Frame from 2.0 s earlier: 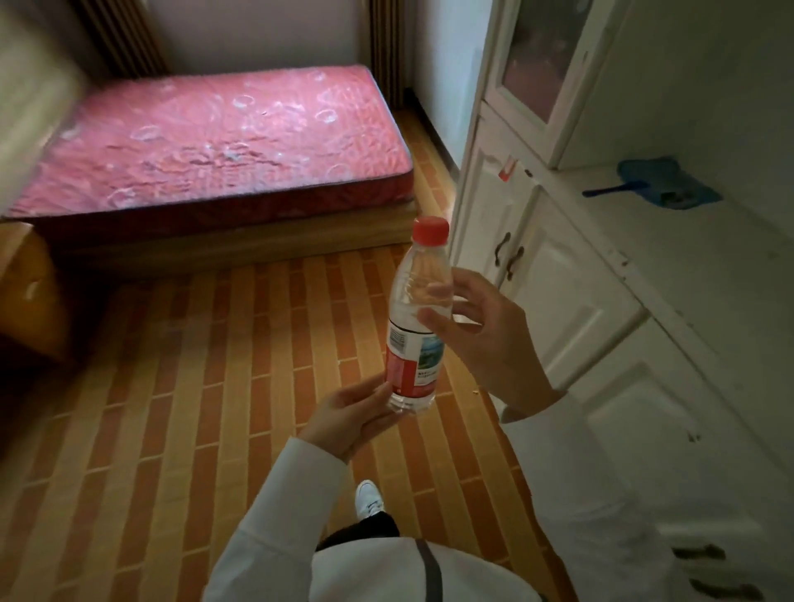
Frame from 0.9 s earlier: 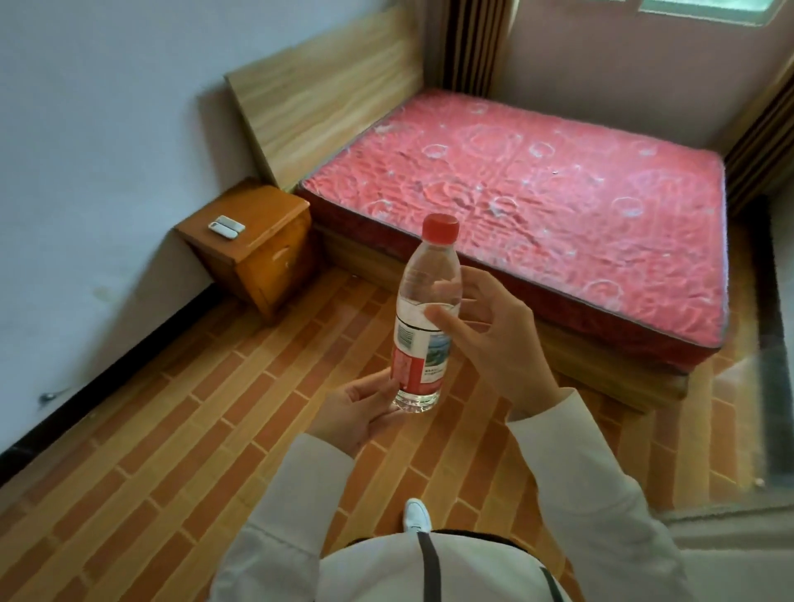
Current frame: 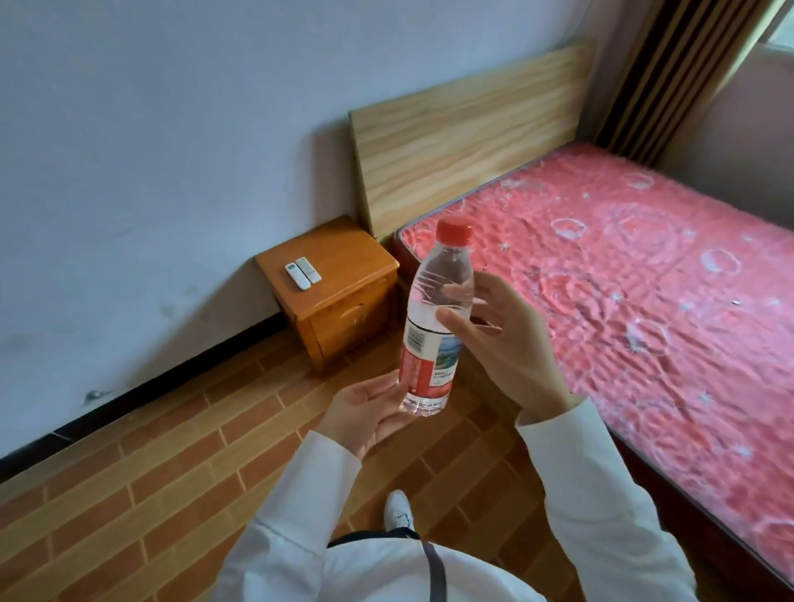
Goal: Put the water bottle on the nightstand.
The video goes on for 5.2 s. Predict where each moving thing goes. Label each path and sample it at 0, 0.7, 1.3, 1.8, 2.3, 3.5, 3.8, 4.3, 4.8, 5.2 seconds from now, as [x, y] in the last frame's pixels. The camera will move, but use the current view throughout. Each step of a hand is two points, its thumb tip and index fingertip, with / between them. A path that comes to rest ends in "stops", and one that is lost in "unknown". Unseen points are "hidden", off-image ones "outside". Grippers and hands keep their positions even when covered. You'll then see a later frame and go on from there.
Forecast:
clear water bottle with red cap: [437, 319] [391, 163] [348, 133] [326, 165] [325, 223] stops
left hand: [419, 388]/[409, 370] [388, 205]/[382, 212] [350, 167]/[344, 179] [327, 193]/[324, 201] [311, 264]/[317, 253] [325, 248]/[320, 242] [311, 232]/[303, 224] [294, 180]/[283, 170] [296, 176]/[284, 164] [284, 174]/[269, 161]
right hand: [444, 310]/[452, 274] [392, 150]/[395, 137] [347, 120]/[348, 110] [323, 153]/[326, 146] [322, 211]/[324, 203] [335, 234]/[336, 225] [341, 218]/[341, 207] [347, 160]/[345, 149] [360, 150]/[355, 137] [344, 148]/[337, 135]

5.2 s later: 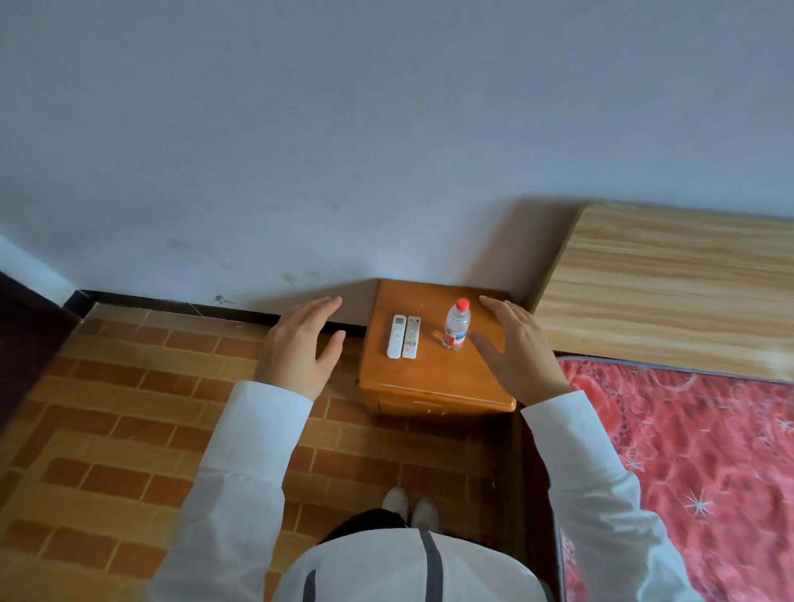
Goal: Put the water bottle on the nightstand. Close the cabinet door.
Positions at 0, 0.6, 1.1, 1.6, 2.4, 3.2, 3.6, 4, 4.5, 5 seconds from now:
left hand: [337, 333]/[336, 300] [102, 469]/[79, 436] outside outside outside unknown
right hand: [469, 329]/[482, 295] [253, 352]/[248, 318] outside outside outside unknown

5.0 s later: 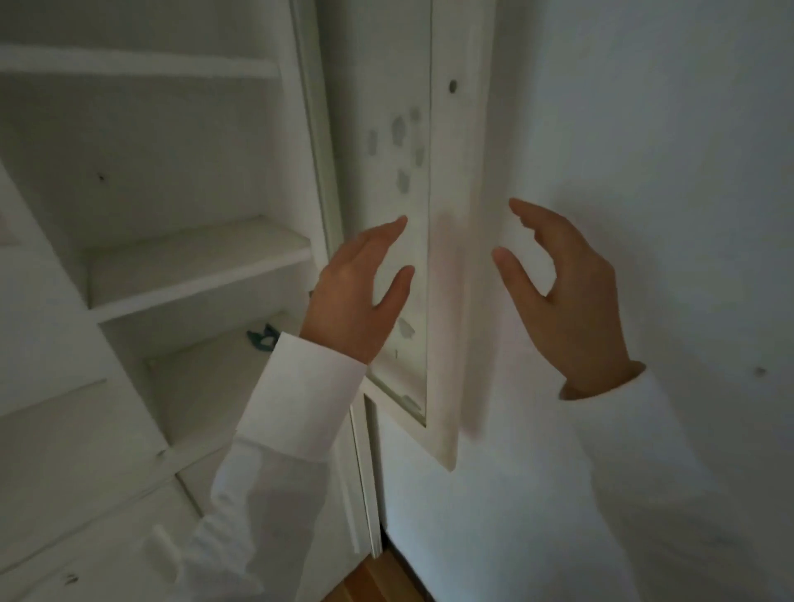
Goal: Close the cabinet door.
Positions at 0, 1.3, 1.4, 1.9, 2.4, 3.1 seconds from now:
white glass-paneled cabinet door: [399, 174] [357, 137] [337, 136] [239, 140] [164, 146] [149, 148]
left hand: [404, 267]/[398, 220] [411, 240]/[367, 166] [384, 244]/[337, 170] [233, 271]/[173, 197] [100, 292]/[16, 222] [63, 269]/[2, 213]
right hand: [504, 246]/[519, 204] [420, 167]/[418, 113] [389, 177]/[386, 117] [210, 217]/[199, 130] [61, 219]/[26, 144] [43, 208]/[7, 143]

